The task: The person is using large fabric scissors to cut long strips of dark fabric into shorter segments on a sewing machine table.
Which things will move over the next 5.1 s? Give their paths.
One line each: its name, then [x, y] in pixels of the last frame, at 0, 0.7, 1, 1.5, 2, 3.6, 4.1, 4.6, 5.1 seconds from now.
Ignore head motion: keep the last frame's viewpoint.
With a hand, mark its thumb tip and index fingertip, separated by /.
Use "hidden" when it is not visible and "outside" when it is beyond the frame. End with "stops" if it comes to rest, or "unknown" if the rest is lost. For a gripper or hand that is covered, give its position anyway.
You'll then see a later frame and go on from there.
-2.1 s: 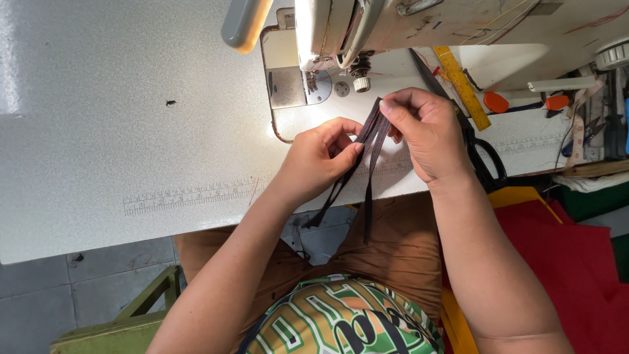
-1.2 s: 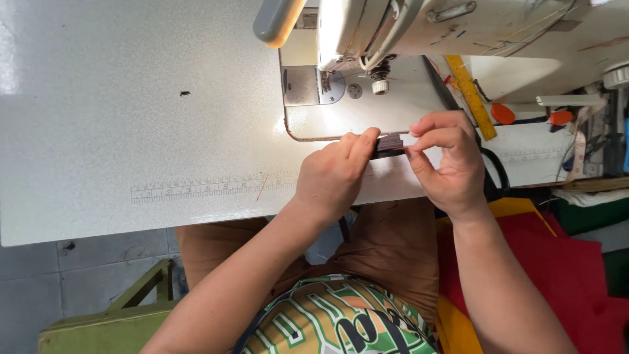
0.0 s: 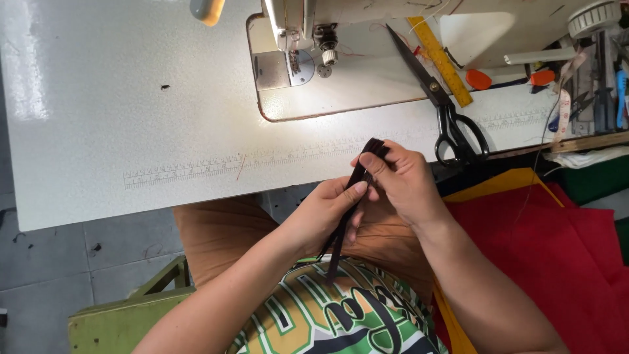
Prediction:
folded purple banknote: hidden hidden [156, 129] [156, 129] [219, 116] [187, 332] hidden hidden hidden
bunch of dark fabric strips: [350, 197] [347, 170] [349, 177] [354, 168] [364, 158] hidden [375, 156] [323, 179] [318, 196]
left hand: [364, 180]/[369, 199] [329, 219]/[335, 227] [329, 192]/[317, 156] [344, 173]/[351, 176] [242, 142]/[201, 100] [182, 331]/[181, 327] [217, 325]/[205, 310] [320, 184]/[331, 175] [312, 188]/[335, 193]
right hand: [357, 153]/[356, 174] [356, 117]/[362, 139] [348, 146]/[356, 167] [363, 133]/[355, 145] [377, 122]/[370, 133] unknown

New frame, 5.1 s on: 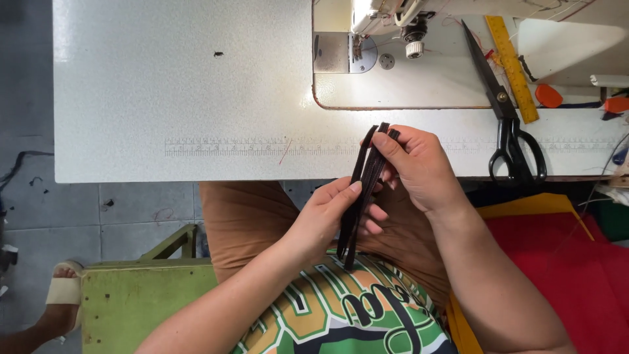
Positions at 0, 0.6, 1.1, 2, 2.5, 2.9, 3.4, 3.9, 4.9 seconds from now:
bunch of dark fabric strips: [364, 192] [365, 191] [366, 197] [370, 207] [365, 203] [362, 204] [365, 202] [358, 208] [377, 175]
left hand: [359, 182]/[379, 190] [369, 192]/[378, 202] [370, 194]/[377, 203] [377, 193]/[387, 210] [371, 191]/[375, 212] [366, 188]/[374, 210] [371, 194]/[375, 217] [356, 211]/[356, 220] [382, 173]/[397, 170]
right hand: [374, 133]/[369, 153] [376, 130]/[369, 145] [378, 137]/[371, 138] [400, 134]/[370, 144] [378, 152]/[369, 156] [383, 149]/[361, 155] [381, 146]/[368, 157] [347, 200]/[377, 185] [396, 176]/[397, 198]

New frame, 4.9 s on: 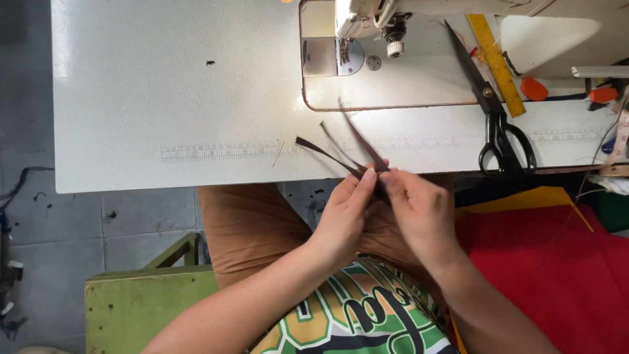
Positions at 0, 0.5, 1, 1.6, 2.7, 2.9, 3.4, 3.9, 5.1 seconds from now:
large black fabric scissors: [489, 99] [489, 99] [489, 99] [489, 99] [489, 99] [489, 99] [489, 99] [489, 99] [366, 167]
bunch of dark fabric strips: [369, 175] [367, 194] [393, 214] [380, 200] [286, 147] [322, 139] [311, 132] [317, 134] [321, 135]
dark fabric strip: hidden hidden hidden hidden hidden hidden hidden [317, 124] [255, 95]
left hand: [372, 172]/[388, 169] [373, 190]/[388, 202] [398, 217]/[402, 238] [384, 188]/[389, 208] [288, 140]/[284, 161] [323, 134]/[319, 152] [294, 135]/[284, 134] [283, 143]/[275, 121] [255, 82]/[249, 94]
right hand: [387, 175]/[390, 196] [399, 184]/[390, 197] [405, 171]/[387, 179] [405, 164]/[369, 154] [391, 109]/[389, 83] [334, 160]/[331, 117] [328, 166]/[331, 112] [412, 147]/[414, 102] [407, 219]/[389, 175]

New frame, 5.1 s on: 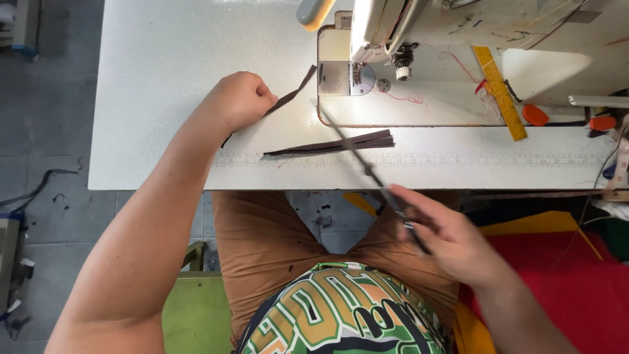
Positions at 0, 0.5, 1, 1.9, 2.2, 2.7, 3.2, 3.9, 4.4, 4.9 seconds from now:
large black fabric scissors: [374, 177] [351, 151] [368, 205] [385, 210] [385, 203] [384, 200] [375, 194] [422, 219] [397, 185] [393, 201]
dark fabric strip: [273, 106] [257, 107] [246, 99] [322, 118] [310, 119] [318, 124] [341, 128] [330, 109] stops
dark fabric strip: hidden hidden hidden hidden hidden hidden hidden [344, 137] [331, 126] [313, 100]
left hand: [274, 94]/[267, 104] [256, 109]/[253, 114] [257, 100]/[257, 109] [325, 96]/[328, 80] [323, 87]/[330, 96] [334, 100]/[342, 110] [347, 131]/[348, 139] [324, 141]/[311, 144] [322, 124]/[316, 133] [317, 63]/[320, 76]
right hand: [412, 228]/[395, 186] [372, 181]/[362, 153] [379, 260]/[380, 229] [415, 269]/[384, 243] [414, 263]/[383, 237] [432, 258]/[381, 233] [391, 241]/[377, 241] [415, 264]/[416, 255] [399, 237]/[404, 217] [403, 253]/[407, 238]

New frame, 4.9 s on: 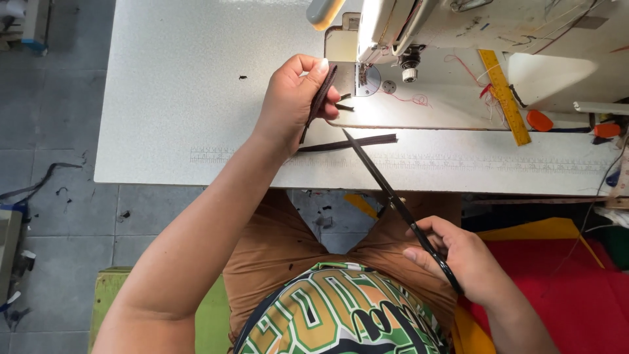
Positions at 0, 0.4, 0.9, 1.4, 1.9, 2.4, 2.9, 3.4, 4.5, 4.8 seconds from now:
large black fabric scissors: [395, 202] [405, 195] [399, 196] [395, 199] [395, 197] [394, 195] [385, 203] [388, 204] [403, 223] [413, 214]
dark fabric strip: [319, 98] [323, 106] [319, 102] [325, 104] [321, 106] [319, 108] [335, 116] [342, 114] [315, 128] [338, 109]
left hand: [325, 62]/[326, 75] [327, 75]/[336, 82] [311, 65]/[330, 60] [320, 61]/[338, 74] [325, 58]/[340, 79] [331, 67]/[339, 91] [339, 90]/[345, 106] [346, 96]/[357, 109] [342, 144]/[342, 146] [342, 112]/[333, 111]
right hand: [405, 253]/[408, 238] [403, 247]/[408, 229] [398, 247]/[403, 228] [395, 250]/[399, 233] [395, 247]/[397, 231] [391, 248]/[394, 232] [409, 260]/[384, 242] [416, 259]/[386, 244] [403, 272]/[401, 268] [412, 260]/[408, 258]

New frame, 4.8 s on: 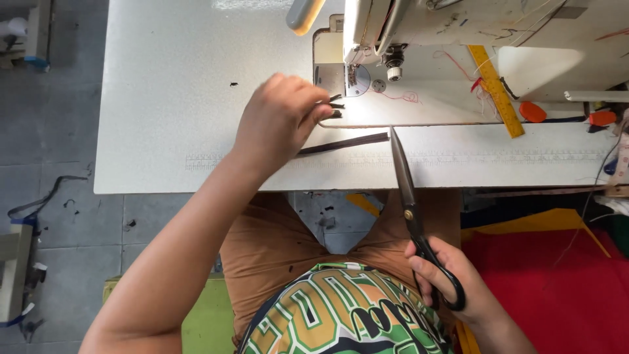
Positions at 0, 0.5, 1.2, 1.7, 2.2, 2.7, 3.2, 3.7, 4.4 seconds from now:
large black fabric scissors: [410, 213] [406, 212] [411, 213] [470, 122] [466, 116] [486, 138] [405, 211] [379, 204] [372, 184]
bunch of dark fabric strips: [332, 146] [348, 156] [339, 139] [354, 118] [341, 114] [310, 98] [304, 104] [315, 116] [328, 122]
dark fabric strip: [324, 114] [299, 121] [299, 121] [299, 121] [299, 121] [299, 121] [299, 121] hidden hidden
left hand: [331, 115]/[323, 115] [340, 154]/[330, 159] [344, 111]/[353, 119] [349, 93]/[357, 98] [335, 82]/[352, 77] [307, 68]/[318, 66] [305, 71]/[322, 77] [320, 87]/[342, 99] [338, 113]/[340, 133]
right hand: [410, 259]/[407, 257] [403, 257]/[407, 255] [408, 260]/[410, 255] [466, 168]/[471, 136] [461, 160]/[470, 126] [480, 177]/[501, 164] [413, 262]/[409, 249] [412, 260]/[376, 247] [412, 228]/[370, 230]

